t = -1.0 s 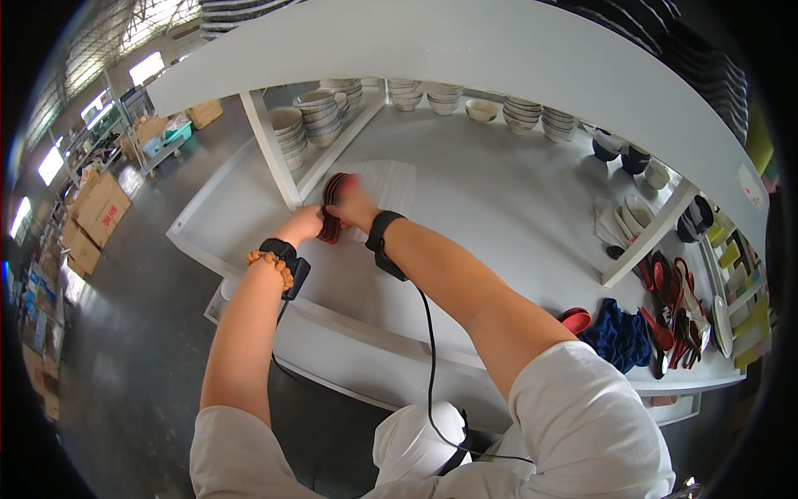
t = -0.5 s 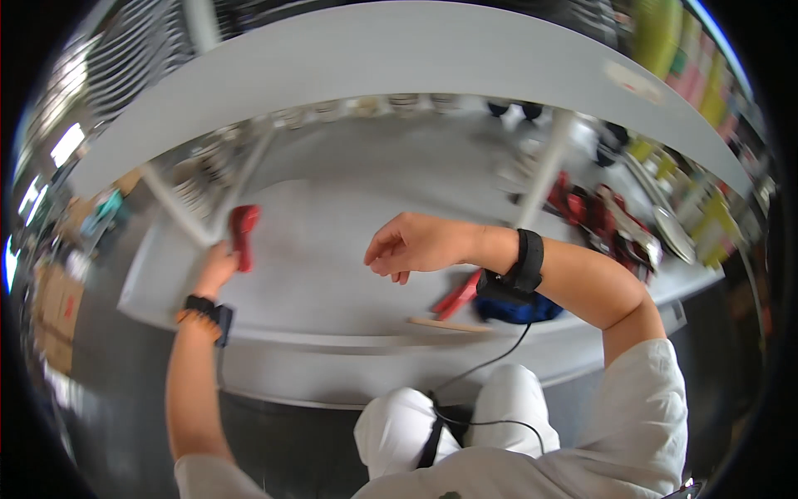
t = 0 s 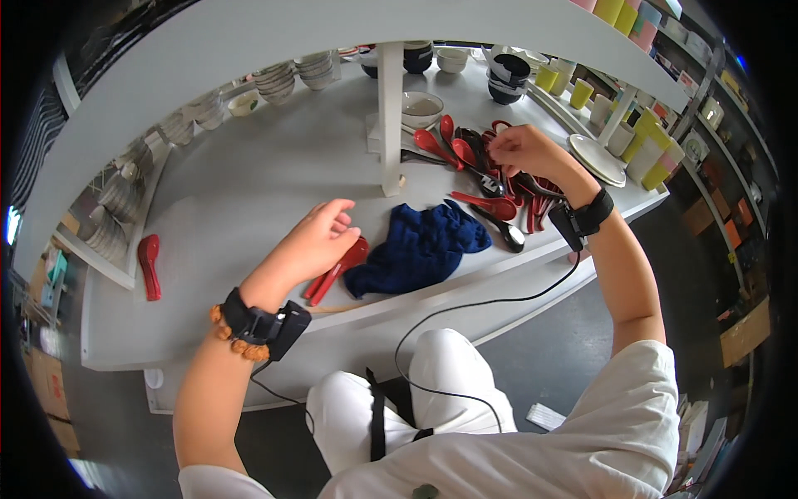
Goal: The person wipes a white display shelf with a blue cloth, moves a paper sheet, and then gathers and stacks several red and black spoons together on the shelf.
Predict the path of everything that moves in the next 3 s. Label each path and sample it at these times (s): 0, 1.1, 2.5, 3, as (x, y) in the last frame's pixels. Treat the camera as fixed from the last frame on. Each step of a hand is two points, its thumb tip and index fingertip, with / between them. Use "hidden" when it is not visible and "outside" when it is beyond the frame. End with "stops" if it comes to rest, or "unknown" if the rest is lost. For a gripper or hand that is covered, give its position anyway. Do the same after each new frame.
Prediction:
small stack of red and black spoons: (337, 271) (335, 261) (338, 262) (322, 279)
red and black soup spoon: (487, 205) (359, 258) hidden hidden
red and black soup spoon: hidden hidden (479, 203) (334, 271)
left hand: (353, 234)/(348, 210) (321, 282)/(321, 271) (325, 287)/(320, 271) (314, 291)/(317, 272)
right hand: (490, 159)/(491, 160) (390, 241)/(390, 236) (475, 201)/(468, 200) (346, 259)/(343, 253)

